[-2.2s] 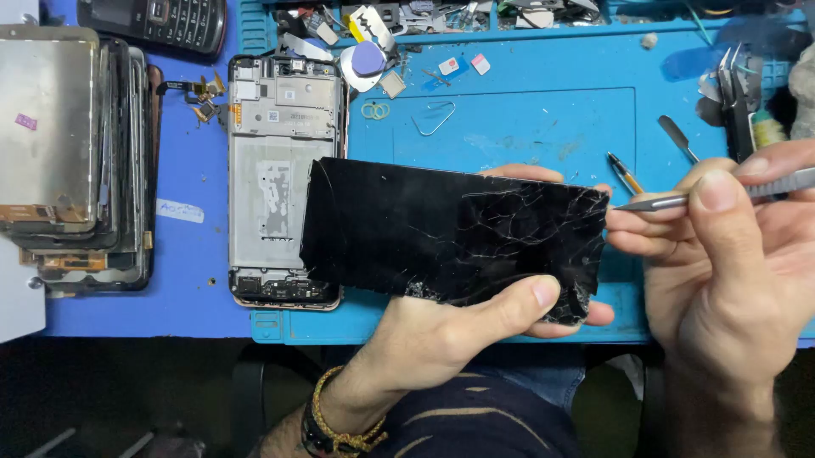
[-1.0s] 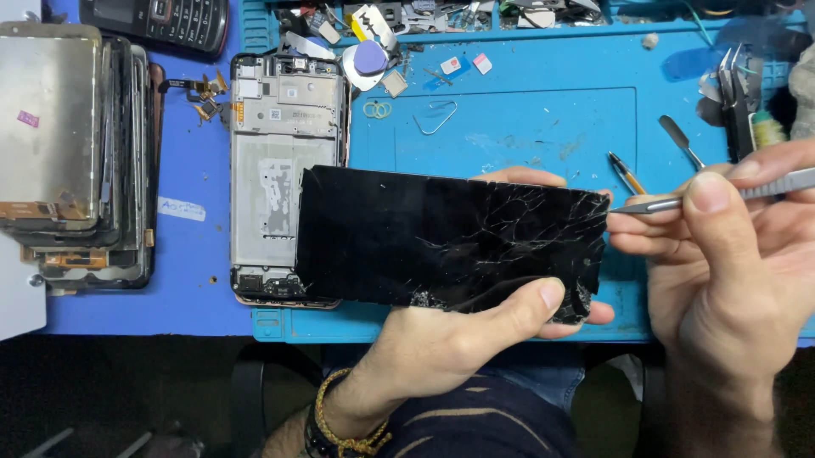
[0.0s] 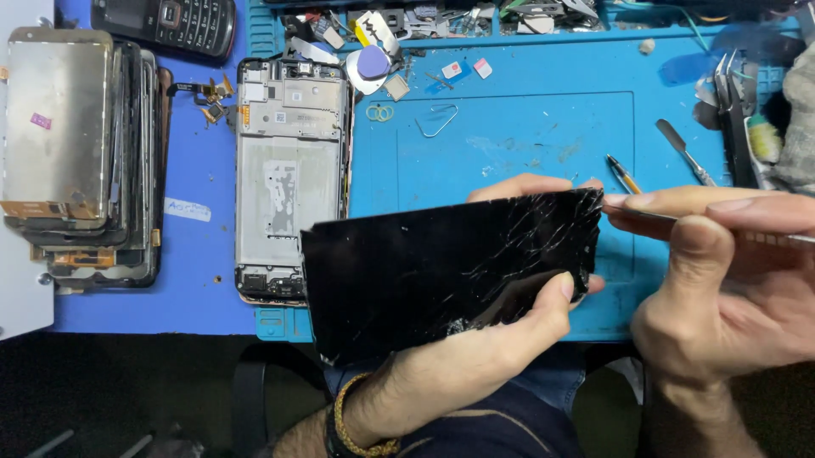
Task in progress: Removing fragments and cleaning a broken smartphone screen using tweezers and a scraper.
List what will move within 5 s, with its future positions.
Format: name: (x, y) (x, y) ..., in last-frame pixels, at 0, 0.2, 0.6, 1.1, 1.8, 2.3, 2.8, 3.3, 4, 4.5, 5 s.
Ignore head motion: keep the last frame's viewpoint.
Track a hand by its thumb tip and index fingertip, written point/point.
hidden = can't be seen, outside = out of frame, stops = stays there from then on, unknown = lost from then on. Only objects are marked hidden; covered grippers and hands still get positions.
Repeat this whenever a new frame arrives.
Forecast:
cracked black phone screen: (453, 271) (456, 264) (463, 244) (463, 240) (461, 249) (466, 307) (457, 235) (462, 232) (464, 235) (455, 235) (457, 240)
metal scalpel: (745, 234) (750, 213) (763, 182) (754, 187) (738, 185) (739, 173) (753, 172) (753, 179) (748, 171) (737, 341) (748, 279)
left hand: (569, 284)/(563, 188) (569, 281)/(571, 186) (563, 292)/(563, 180) (559, 287)/(565, 177) (565, 293)/(569, 194) (581, 284)/(567, 202) (568, 262)/(558, 164) (563, 270)/(565, 170) (557, 282)/(563, 182) (551, 273)/(546, 172) (554, 280)/(552, 175)
right hand: (696, 216)/(716, 220) (741, 217)/(742, 194) (736, 185)/(696, 211) (730, 189)/(720, 186) (715, 189)/(714, 192) (700, 181)/(694, 194) (720, 166)/(706, 171) (726, 183)/(700, 188) (712, 177)/(712, 187) (622, 239)/(642, 228) (776, 224)/(668, 243)

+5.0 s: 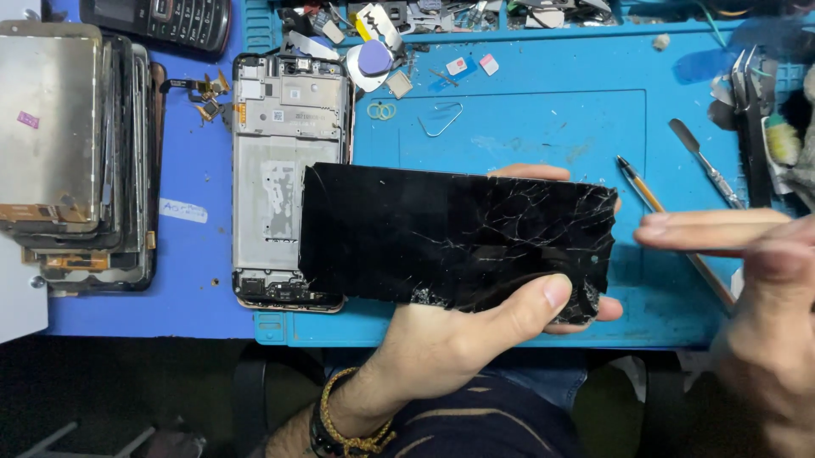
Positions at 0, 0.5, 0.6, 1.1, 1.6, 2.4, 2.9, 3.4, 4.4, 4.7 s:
cracked black phone screen: (457, 242) (459, 244) (461, 243) (461, 242) (465, 241) (465, 249) (471, 244) (472, 247) (457, 259) (456, 258)
metal scalpel: (759, 283) (772, 222) (762, 225) (761, 245) (759, 248) (776, 229) hidden hidden (750, 232) (745, 228)
left hand: (557, 285)/(556, 175) (552, 293)/(561, 180) (554, 293)/(566, 181) (561, 293)/(564, 179) (558, 292)/(566, 178) (564, 303)/(569, 184) (571, 297)/(580, 192) (574, 303)/(578, 195) (569, 294)/(575, 197) (565, 296)/(568, 199)
right hand: (790, 228)/(676, 245) (784, 235)/(719, 211) (759, 245)/(716, 235) (758, 257)/(717, 252) (749, 257)/(718, 251) outside/(772, 238) unknown

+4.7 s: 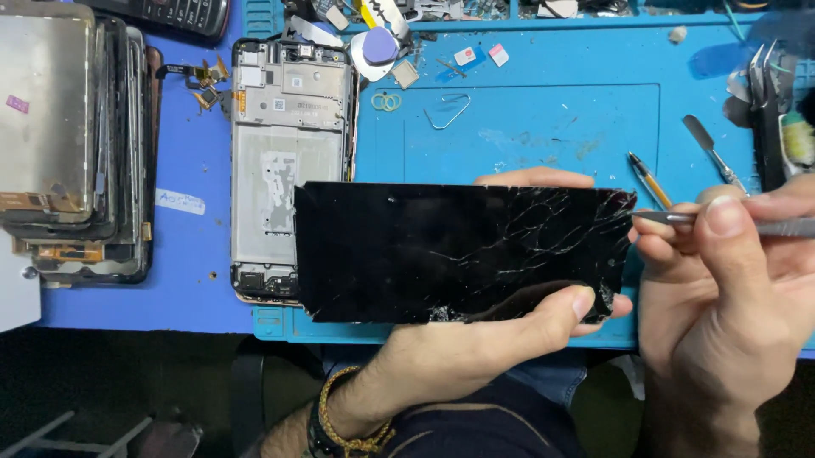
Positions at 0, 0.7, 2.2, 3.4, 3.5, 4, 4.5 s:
cracked black phone screen: (463, 253) (476, 238) (472, 246) (476, 237) stops
metal scalpel: (770, 226) hidden (723, 300) (806, 269) (758, 329) (716, 339) (775, 279)
left hand: (581, 297)/(586, 193) (576, 302)/(585, 180) (585, 299)/(582, 182) (589, 295)/(595, 176) (587, 296)/(591, 176) (592, 303)/(593, 191) (582, 297)/(587, 175)
right hand: (720, 227)/(744, 231) (749, 250)/(755, 250) (688, 305)/(739, 294) (781, 281)/(764, 260) (739, 312)/(749, 275) (689, 332)/(731, 302) (755, 282)/(762, 280)

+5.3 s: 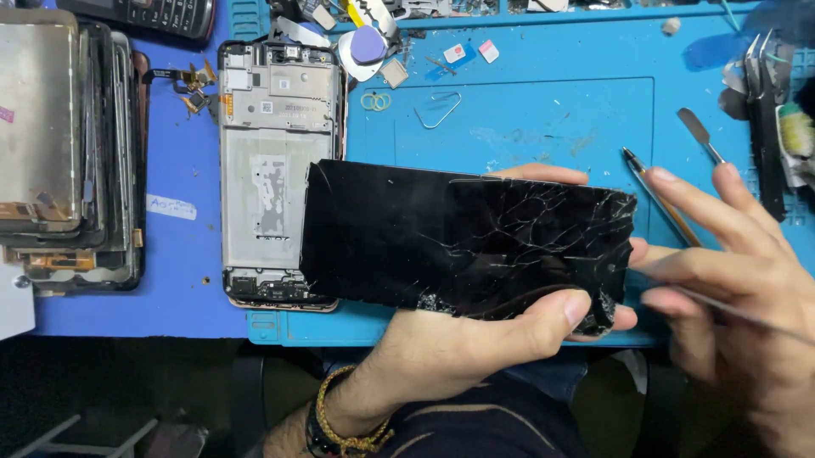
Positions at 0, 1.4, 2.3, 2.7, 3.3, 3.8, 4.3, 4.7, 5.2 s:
metal scalpel: (751, 317) (771, 255) (754, 258) (746, 275) (764, 255) (693, 345) (691, 347) (771, 273) (784, 246)
left hand: (573, 304)/(581, 181) (578, 305)/(580, 180) (572, 301)/(576, 182) (568, 309)/(572, 181) (579, 315)/(586, 196) (591, 307)/(592, 195) (578, 307)/(582, 186) (579, 304)/(580, 179) (586, 306)/(584, 187)
right hand: (642, 282)/(672, 271) (742, 254)/(777, 261) (707, 241)/(734, 252) (716, 256)/(757, 262) (719, 241)/(733, 235) (649, 338)/(667, 309) (644, 356)/(646, 317) (772, 272)/(778, 272) (748, 248)/(766, 237)

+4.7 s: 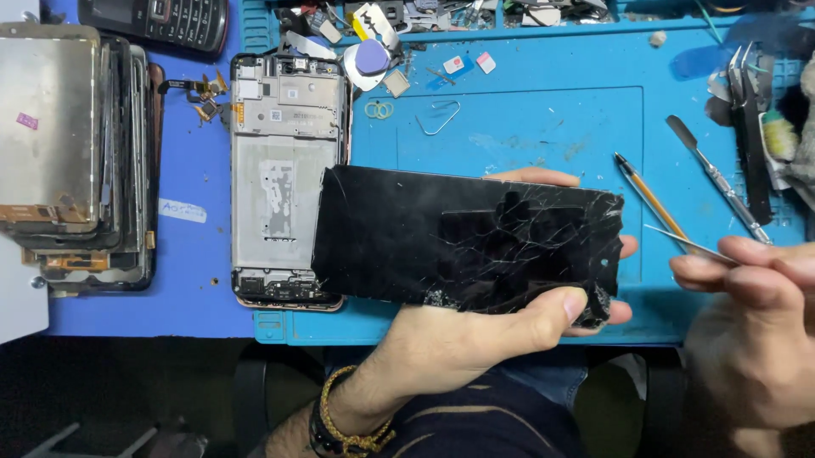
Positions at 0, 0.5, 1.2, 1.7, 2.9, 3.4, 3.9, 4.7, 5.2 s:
cracked black phone screen: (469, 244) (470, 247) (471, 249) (448, 236) (433, 247) (452, 253) (440, 236) (441, 231) (441, 242)
metal scalpel: (762, 275) (771, 247) (741, 242) (764, 288) (776, 274) (784, 230) (678, 303) (659, 327) (757, 346)
left hand: (571, 299)/(571, 182) (577, 301)/(576, 190) (582, 301)/(578, 188) (554, 276)/(536, 158) (549, 279)/(528, 159) (566, 296)/(553, 180) (542, 266)/(516, 152) (551, 259)/(516, 144) (553, 272)/(524, 152)
right hand: (762, 274)/(768, 274) (737, 250)/(754, 240) (708, 229)/(729, 234) (690, 236)/(718, 235) (733, 282)/(737, 251) (783, 215)/(737, 245) (633, 255)/(642, 240) (622, 284)/(635, 263) (736, 302)/(710, 240)

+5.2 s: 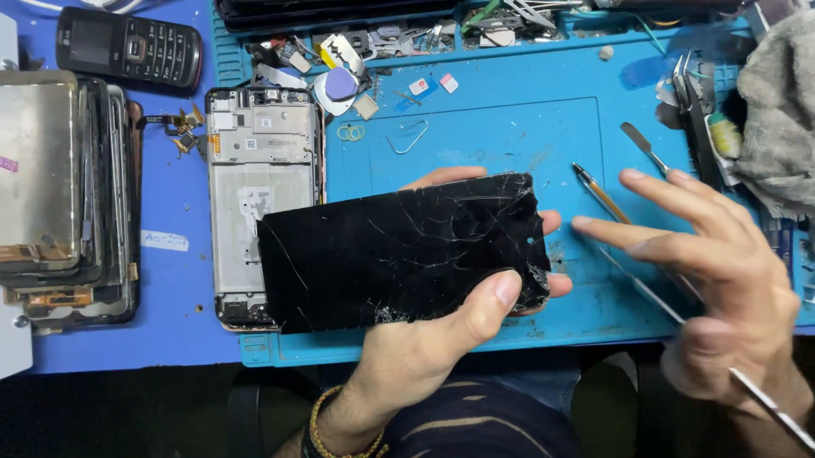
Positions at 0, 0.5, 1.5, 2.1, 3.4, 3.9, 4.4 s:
cracked black phone screen: (405, 257) (407, 268) (436, 259) (441, 255) (441, 260) (441, 257) (424, 259)
metal scalpel: (694, 335) (767, 231) (737, 235) (690, 205) (668, 179) (701, 220) (732, 259)
left hand: (504, 278)/(475, 173) (511, 298)/(493, 187) (531, 300)/(532, 195) (538, 307)/(539, 200) (536, 308)/(539, 217) (531, 306)/(538, 212) (525, 296)/(516, 195)
right hand: (670, 295)/(648, 240) (808, 231)/(733, 187) (744, 221)/(712, 211) (706, 202)/(660, 228) (633, 175)/(654, 175) (670, 221)/(673, 203) (741, 273)/(699, 263)

